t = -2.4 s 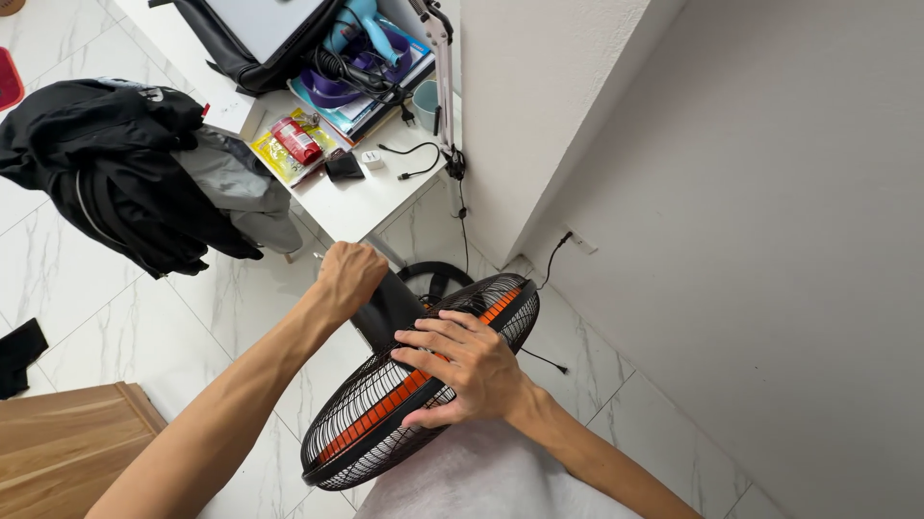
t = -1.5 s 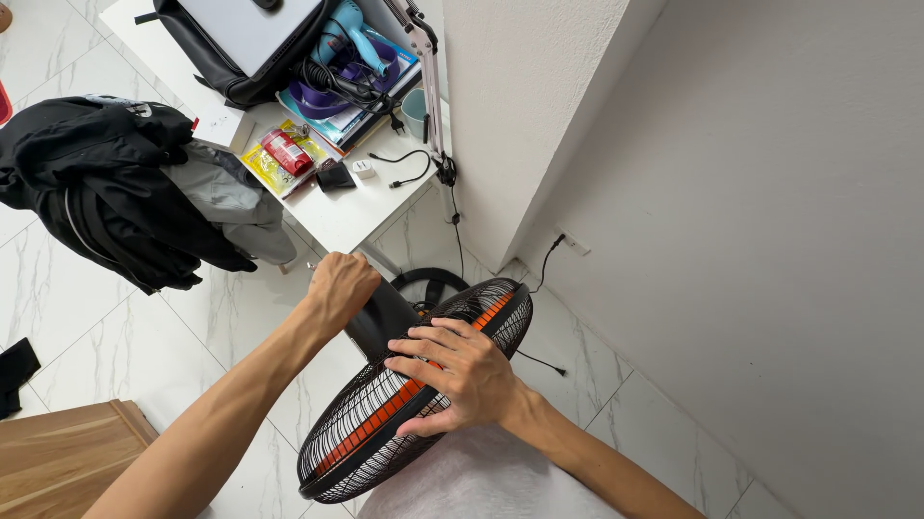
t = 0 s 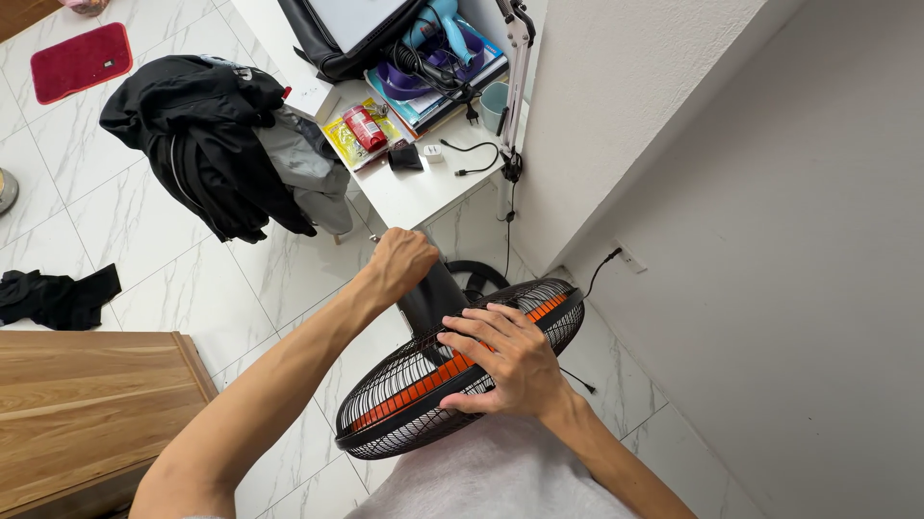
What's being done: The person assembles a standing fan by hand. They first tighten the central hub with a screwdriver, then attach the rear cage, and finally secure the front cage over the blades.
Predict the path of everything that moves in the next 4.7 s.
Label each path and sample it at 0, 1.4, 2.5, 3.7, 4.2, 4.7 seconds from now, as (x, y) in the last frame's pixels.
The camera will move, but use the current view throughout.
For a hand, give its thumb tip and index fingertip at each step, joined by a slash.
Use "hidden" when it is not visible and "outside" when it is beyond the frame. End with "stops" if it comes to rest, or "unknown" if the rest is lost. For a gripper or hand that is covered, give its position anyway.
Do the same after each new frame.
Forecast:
small silver metal tool: (375, 239) (370, 238) (358, 246) (378, 294) (376, 292) (373, 285)
left hand: (413, 257)/(406, 268) (408, 254)/(404, 265) (402, 259)/(398, 266) (390, 293)/(383, 298) (384, 289)/(391, 297) (367, 276)/(381, 292)

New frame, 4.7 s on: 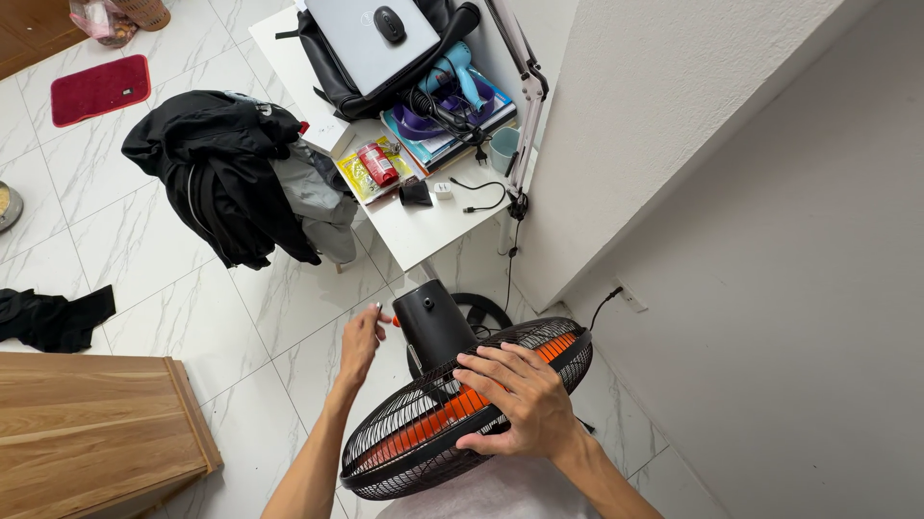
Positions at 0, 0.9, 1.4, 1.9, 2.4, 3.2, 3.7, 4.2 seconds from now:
small silver metal tool: (383, 317) (421, 303) (420, 305) (423, 304) (422, 304) (395, 312) (380, 316) (383, 316)
left hand: (377, 308)/(390, 324) (410, 302)/(407, 305) (418, 301)/(410, 295) (407, 298)/(402, 305) (411, 300)/(401, 302) (407, 302)/(394, 310) (386, 316)/(394, 332) (389, 316)/(394, 327)

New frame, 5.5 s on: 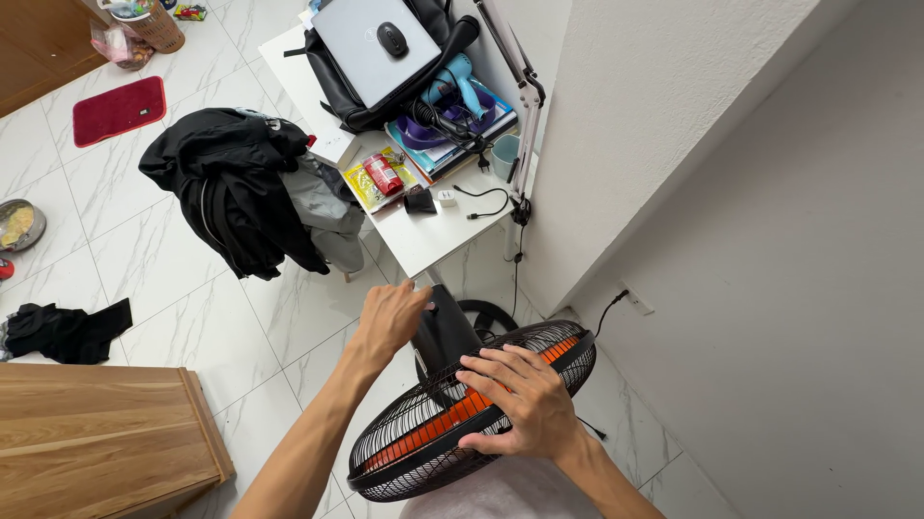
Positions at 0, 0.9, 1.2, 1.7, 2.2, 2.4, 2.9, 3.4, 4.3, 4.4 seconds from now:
black standing fan with orange blades: (465, 394) (469, 391) (466, 391) (465, 391) (466, 391) (465, 394) (463, 395) (456, 409) (407, 408) (402, 398)
small silver metal tool: (427, 306) hidden hidden (438, 301) (431, 305) (429, 307) (431, 297) (434, 341) (447, 342) (434, 336)
left hand: (423, 311)/(417, 299) (422, 305)/(420, 290) (416, 299)/(411, 303) (433, 310)/(419, 304) (412, 298)/(416, 294) (420, 301)/(419, 297) (433, 307)/(424, 299) (438, 348)/(447, 338) (379, 396)/(378, 364) (361, 392)/(371, 363)
right hand: (456, 442)/(465, 374) (456, 440)/(464, 370) (455, 441)/(463, 373) (454, 443)/(463, 374) (456, 444)/(463, 374) (456, 445)/(458, 370) (458, 426)/(459, 373) (468, 395)/(467, 370) (439, 352)/(444, 344) (436, 357)/(436, 342)

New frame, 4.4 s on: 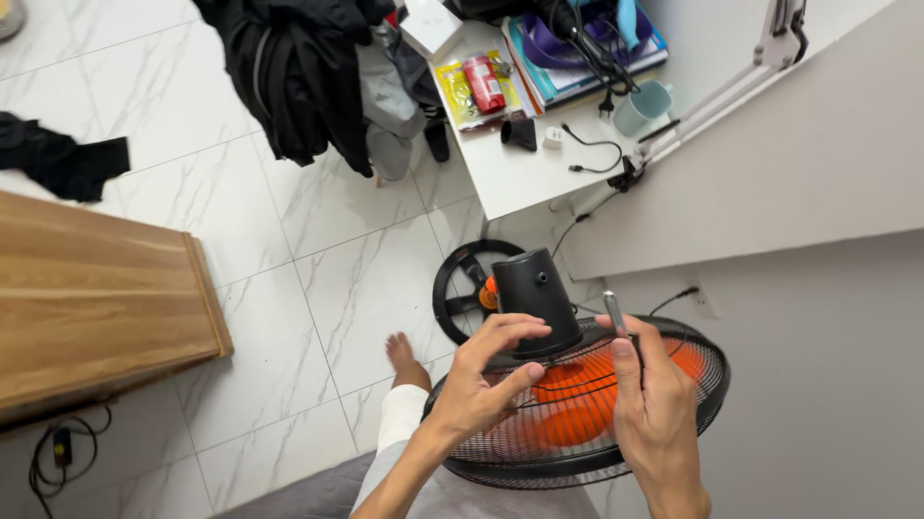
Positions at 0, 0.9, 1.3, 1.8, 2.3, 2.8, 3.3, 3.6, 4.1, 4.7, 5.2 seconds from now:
black standing fan with orange blades: (563, 378) (569, 304) (575, 292) (571, 292) (567, 298) (571, 305) (563, 312) stops
small silver metal tool: (615, 316) (486, 239) (515, 192) (524, 202) (522, 205) (525, 203) (528, 198) (527, 201) (528, 196) (531, 197) (517, 201)
left hand: (541, 369)/(546, 332) (467, 236)/(472, 246) (503, 193)/(512, 189) (517, 192)/(527, 196) (518, 195)/(523, 201) (519, 202)/(532, 206) (521, 202)/(534, 207) (525, 205)/(529, 204) (530, 202)/(531, 204) (529, 206)/(537, 205) (510, 206)/(524, 199)
right hand: (619, 344)/(610, 322) (451, 258)/(483, 236) (506, 222)/(575, 208) (498, 225)/(566, 204) (498, 232)/(564, 208) (510, 239)/(566, 214) (515, 237)/(566, 221) (515, 236)/(565, 218) (511, 235)/(562, 219) stops

